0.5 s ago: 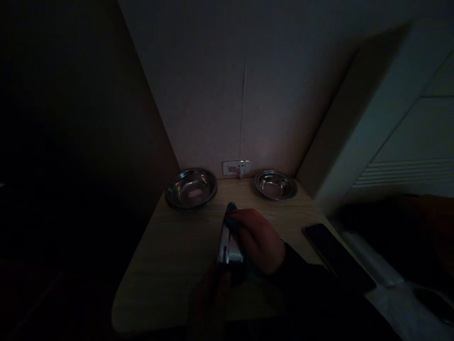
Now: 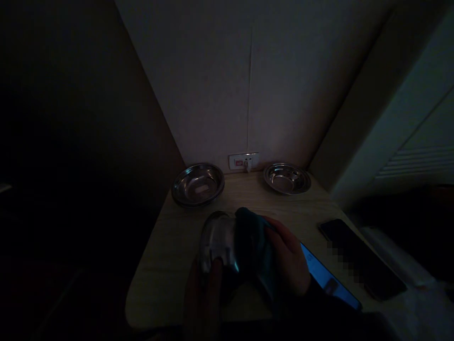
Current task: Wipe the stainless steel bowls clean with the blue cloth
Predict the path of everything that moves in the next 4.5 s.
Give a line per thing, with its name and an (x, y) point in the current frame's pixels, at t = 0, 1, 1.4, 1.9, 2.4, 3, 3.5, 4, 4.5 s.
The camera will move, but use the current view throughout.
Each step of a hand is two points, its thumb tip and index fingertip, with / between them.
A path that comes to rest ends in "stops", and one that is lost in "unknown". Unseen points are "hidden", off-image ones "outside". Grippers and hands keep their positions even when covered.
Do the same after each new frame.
small deep stainless steel bowl: (235, 247) (225, 244) (225, 243) (230, 247) (231, 245) (228, 249) (227, 247) (227, 246) (217, 242)
blue cloth: (254, 248) (240, 232) (237, 227) (236, 221) (230, 213) (227, 216) (232, 221) (238, 219) (260, 251)
right hand: (265, 227)/(256, 220) (244, 254)/(228, 239) (243, 250)/(224, 240) (248, 240)/(230, 229) (233, 248)/(218, 242) (228, 256)/(215, 247) (239, 241)/(222, 235) (249, 223)/(231, 214) (266, 229)/(256, 221)

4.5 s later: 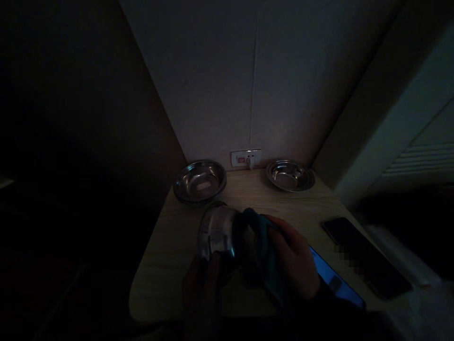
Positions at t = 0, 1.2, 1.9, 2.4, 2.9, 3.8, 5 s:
blue cloth: (262, 248) (260, 258) (233, 225) (229, 225) (237, 234) (243, 233) (240, 213)
left hand: (215, 249)/(216, 246) (206, 245)/(207, 238) (209, 246)/(208, 239) (206, 244)/(208, 236) (207, 244)/(209, 237) (210, 244)/(210, 236) (217, 244)/(213, 235)
right hand: (269, 226)/(259, 217) (269, 257)/(257, 240) (232, 255)/(223, 242) (228, 259)/(218, 245) (235, 265)/(224, 252) (242, 250)/(230, 240) (243, 241)/(229, 229)

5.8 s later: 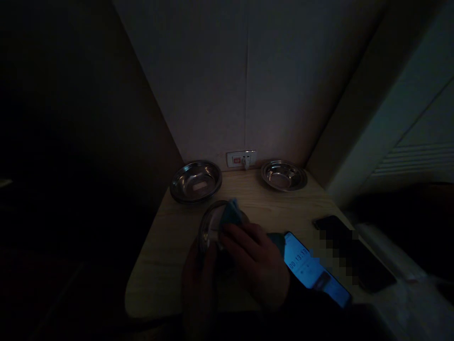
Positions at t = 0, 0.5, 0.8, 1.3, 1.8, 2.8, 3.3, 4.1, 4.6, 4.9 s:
small deep stainless steel bowl: (218, 235) (222, 235) (223, 240) (221, 238) (231, 243) (227, 240) (230, 238) (220, 241) (218, 240) (224, 241)
blue cloth: (231, 217) (241, 219) (248, 231) (239, 230) (241, 213) (240, 225) (240, 215) (236, 227) (248, 246) (251, 248)
left hand: (213, 238)/(211, 233) (213, 246)/(211, 237) (212, 250)/(210, 245) (218, 249)/(217, 246) (226, 255)/(225, 252) (227, 252)/(228, 249) (227, 255)/(228, 254) (219, 254)/(221, 254) (211, 257)/(212, 257) (218, 260)/(218, 261)
right hand: (231, 247)/(219, 235) (248, 235)/(232, 222) (255, 246)/(243, 230) (242, 266)/(228, 248) (245, 240)/(231, 231) (245, 245)/(234, 232) (245, 245)/(231, 234) (240, 245)/(226, 234) (250, 215)/(242, 212) (254, 219)/(246, 215)

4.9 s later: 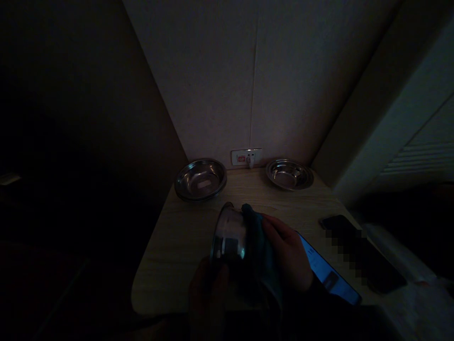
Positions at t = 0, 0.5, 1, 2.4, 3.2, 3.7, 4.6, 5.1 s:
blue cloth: (258, 248) (253, 234) (242, 218) (235, 212) (231, 208) (226, 207) (264, 246) (262, 249)
left hand: (225, 260)/(224, 261) (228, 259)/(228, 257) (232, 259)/(234, 259) (234, 257)/(236, 254) (235, 259)/(236, 258) (229, 262)/(228, 259) (211, 256)/(214, 254) (212, 266)/(209, 257)
right hand: (261, 219)/(252, 215) (258, 240)/(248, 229) (246, 248)/(235, 237) (235, 246)/(225, 237) (233, 224)/(225, 222) (230, 217)/(222, 216) (270, 214)/(260, 211) (266, 237)/(258, 227)

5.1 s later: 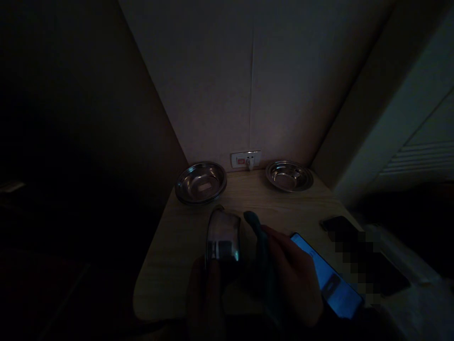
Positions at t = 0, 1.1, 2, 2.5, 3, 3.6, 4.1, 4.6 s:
small deep stainless steel bowl: (223, 244) (225, 241) (232, 246) (232, 247) (234, 243) (232, 244) (235, 246) (231, 251)
blue cloth: (263, 252) (237, 221) (243, 226) (240, 223) (238, 216) (239, 218) (260, 247) (237, 222)
left hand: (213, 269)/(210, 261) (219, 257)/(224, 255) (233, 261)/(237, 259) (230, 260)/(235, 257) (231, 262)/(235, 260) (225, 264)/(229, 261) (226, 273)/(222, 269) (228, 264)/(232, 260)
right hand: (267, 240)/(258, 229) (242, 246)/(227, 237) (245, 244)/(233, 235) (242, 246)/(230, 238) (242, 245)/(232, 237) (242, 243)/(231, 237) (259, 221)/(250, 215) (237, 254)/(226, 246)

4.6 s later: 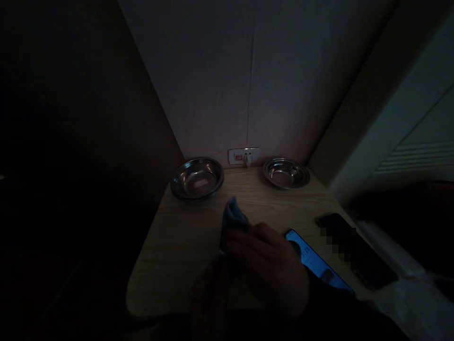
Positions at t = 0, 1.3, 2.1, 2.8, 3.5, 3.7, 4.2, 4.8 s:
small deep stainless steel bowl: (227, 248) (234, 240) (232, 241) (231, 242) (220, 241) (220, 242) (216, 222) (216, 221)
blue cloth: (233, 219) (235, 210) (233, 215) (261, 241) (256, 253) (253, 254) (251, 236) (246, 234)
right hand: (234, 251)/(223, 243) (237, 243)/(228, 233) (229, 244)/(220, 240) (261, 210)/(253, 205) (259, 227)/(251, 220) (255, 231)/(247, 223) (258, 212)/(252, 208) (252, 219)/(246, 210)

